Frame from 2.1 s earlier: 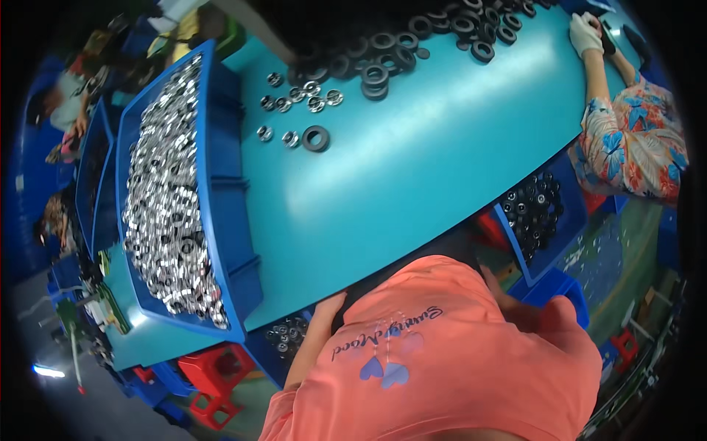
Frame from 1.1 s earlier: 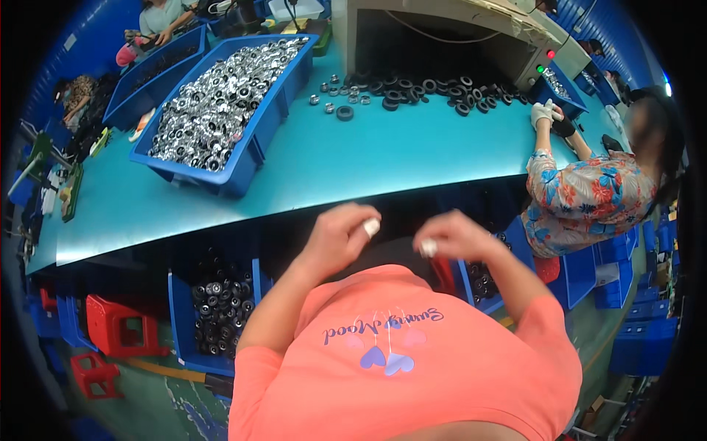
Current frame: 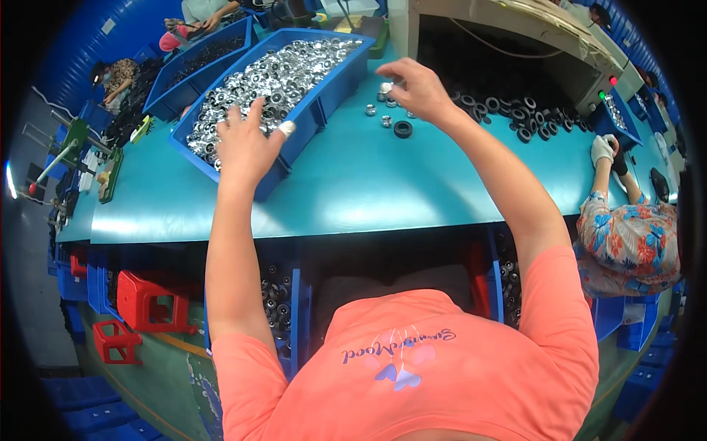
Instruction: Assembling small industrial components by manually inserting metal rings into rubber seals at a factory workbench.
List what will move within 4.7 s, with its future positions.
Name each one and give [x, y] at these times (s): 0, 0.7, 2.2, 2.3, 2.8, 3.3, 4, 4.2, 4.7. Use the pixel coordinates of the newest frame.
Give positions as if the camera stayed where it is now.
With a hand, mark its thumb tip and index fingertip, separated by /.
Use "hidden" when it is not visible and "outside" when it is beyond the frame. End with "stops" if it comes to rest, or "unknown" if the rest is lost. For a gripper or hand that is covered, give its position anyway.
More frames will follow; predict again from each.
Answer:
black rubber ring: [403, 129] [403, 129] [403, 129] [403, 129] [403, 129] [407, 134] [370, 130] stops
handful of chrome metal rings: hidden [284, 78] [378, 118] [365, 105] stops
handful of chrome metal rings: hidden [252, 101] [338, 124] hidden hidden hidden [320, 137] stops
left hand: [285, 130]/[262, 102] [275, 92]/[264, 88] [357, 127]/[358, 116] [348, 130]/[353, 117] [330, 146]/[341, 133] [335, 148]/[349, 134] [366, 130]/[372, 118] stops
right hand: [391, 87]/[382, 72] [270, 74]/[274, 72] [389, 103]/[381, 97] [392, 97]/[384, 91] [381, 100]/[375, 93] [407, 149]/[407, 125] [383, 141]/[380, 133] [387, 139]/[383, 132] [380, 143]/[378, 134]

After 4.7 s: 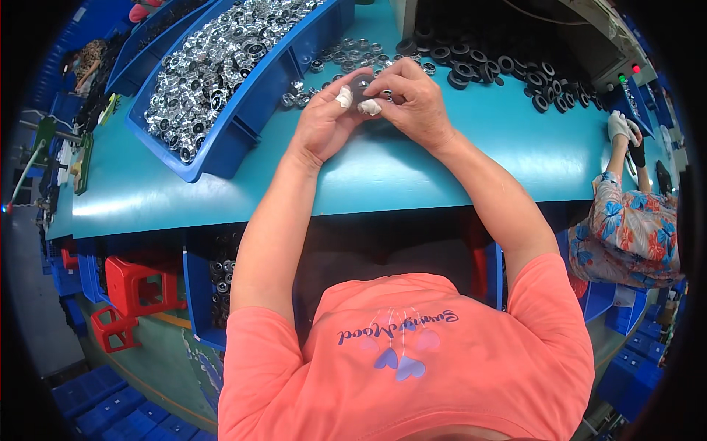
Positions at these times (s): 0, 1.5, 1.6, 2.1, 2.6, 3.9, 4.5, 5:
chrome metal ring: hidden hidden hidden [384, 80] [378, 84] [382, 90] [377, 95] [423, 67]
left hand: [351, 89]/[369, 72] [383, 112]/[371, 75] [382, 112]/[370, 76] [387, 115]/[376, 80] [386, 112]/[372, 82] [341, 83]/[365, 73] [376, 103]/[371, 77] [342, 86]/[362, 69]
right hand: [374, 101]/[372, 90] [380, 79]/[371, 94] [379, 80]/[372, 96] [381, 82]/[382, 97] [377, 78]/[382, 97] [383, 91]/[374, 91] [374, 97]/[373, 104] [414, 73]/[414, 60]

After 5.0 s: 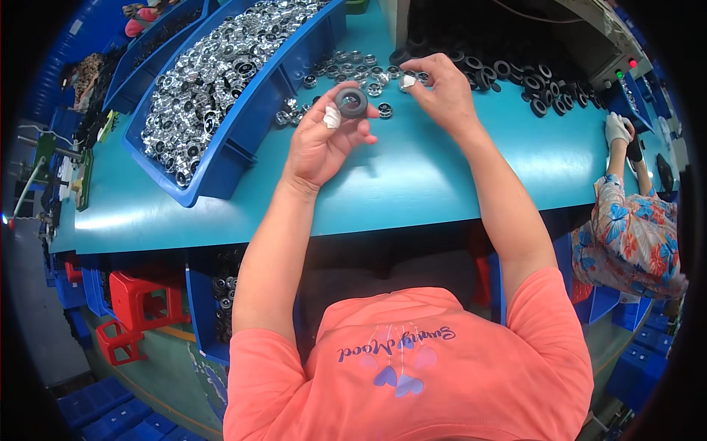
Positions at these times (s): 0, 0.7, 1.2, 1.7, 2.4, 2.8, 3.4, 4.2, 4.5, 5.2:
chrome metal ring: [393, 72] [399, 79] [383, 85] [374, 85] [376, 85] [380, 85] [372, 96] [369, 97] [364, 106] [350, 110]
left hand: [335, 104]/[355, 84] [336, 104]/[359, 85] [337, 103]/[357, 82] [341, 104]/[360, 84] [339, 102]/[363, 86] [338, 104]/[358, 84] [343, 106]/[359, 85] [342, 105]/[358, 89] [350, 105]/[362, 90] [353, 107]/[356, 97]
right hand: [409, 84]/[408, 71] [410, 93]/[405, 79] [391, 97]/[378, 81] [383, 97]/[374, 81] [389, 83]/[375, 80] [386, 98]/[379, 76] [375, 112]/[374, 87] [374, 106]/[366, 85] [374, 115]/[363, 96] [365, 116]/[360, 109]

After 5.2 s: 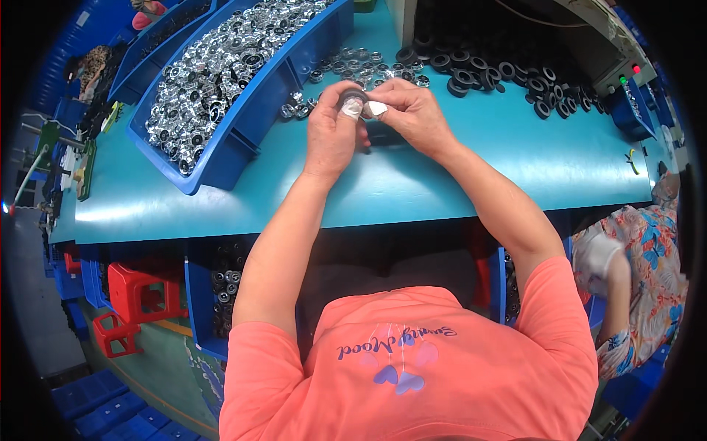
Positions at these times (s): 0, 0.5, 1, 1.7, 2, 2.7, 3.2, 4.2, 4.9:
black rubber ring: [353, 101] [354, 102] [352, 102] [366, 100] stops
left hand: [358, 101]/[361, 92] [352, 98]/[362, 90] [353, 98]/[359, 90] [372, 117]/[366, 83] [368, 117]/[366, 85] [382, 117]/[368, 88] [383, 118]/[365, 89] [381, 117]/[359, 91] [367, 102]/[374, 106]
right hand: [370, 110]/[365, 104] [372, 112]/[366, 102] [367, 116]/[361, 103] [372, 102]/[368, 95] [370, 103]/[366, 96] [379, 88]/[369, 86] [384, 85]/[373, 82] [384, 110]/[366, 90] [405, 76]/[395, 57]

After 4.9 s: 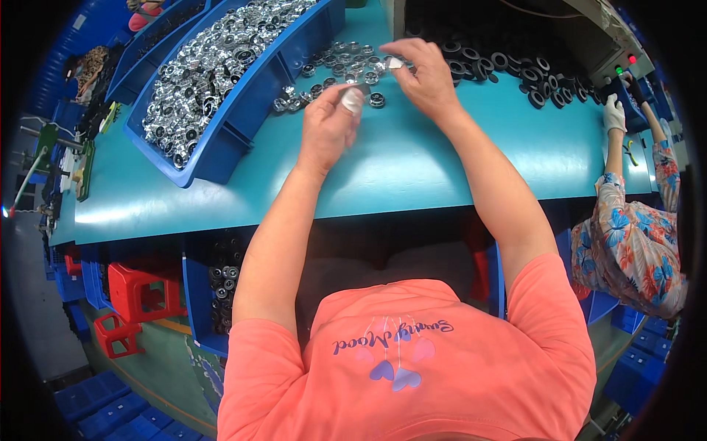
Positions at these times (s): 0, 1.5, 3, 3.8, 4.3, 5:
black rubber ring: hidden [388, 41] [358, 63] [361, 67] [364, 68] [358, 69]
left hand: [356, 92]/[364, 96] [345, 130]/[340, 136] [347, 71]/[364, 54] [356, 75]/[365, 53] [356, 75]/[367, 54] [341, 70]/[365, 55]
right hand: [395, 67]/[385, 49] [403, 47]/[387, 35] [372, 79]/[374, 51] [375, 77]/[374, 61] [377, 86]/[374, 70] [392, 53]/[391, 49]

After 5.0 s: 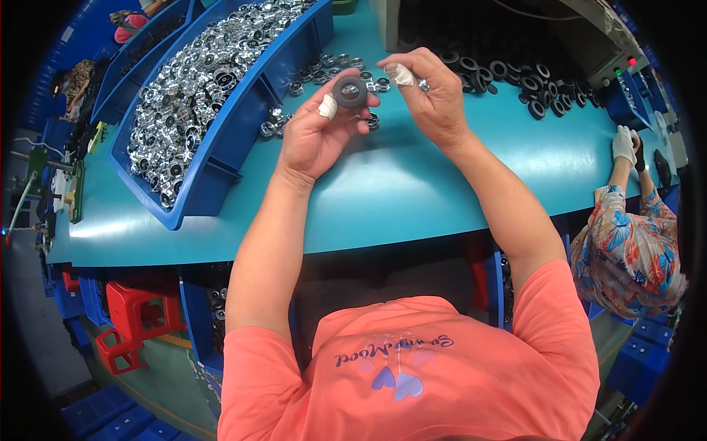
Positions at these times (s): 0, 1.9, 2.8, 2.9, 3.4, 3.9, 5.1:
black rubber ring: [350, 92] [356, 93] [344, 98] [339, 98] [335, 99] [342, 97] [345, 96]
left hand: [331, 94]/[357, 74] [357, 103]/[363, 81] [324, 93]/[340, 77] [321, 94]/[336, 79] [318, 96]/[332, 79] [321, 95]/[343, 77] [321, 89]/[349, 75]
right hand: [387, 72]/[385, 67] [371, 107]/[363, 103] [373, 98]/[371, 79] [371, 99]/[369, 80] [370, 101]/[368, 79] [376, 99]/[370, 77] [387, 91]/[377, 66]

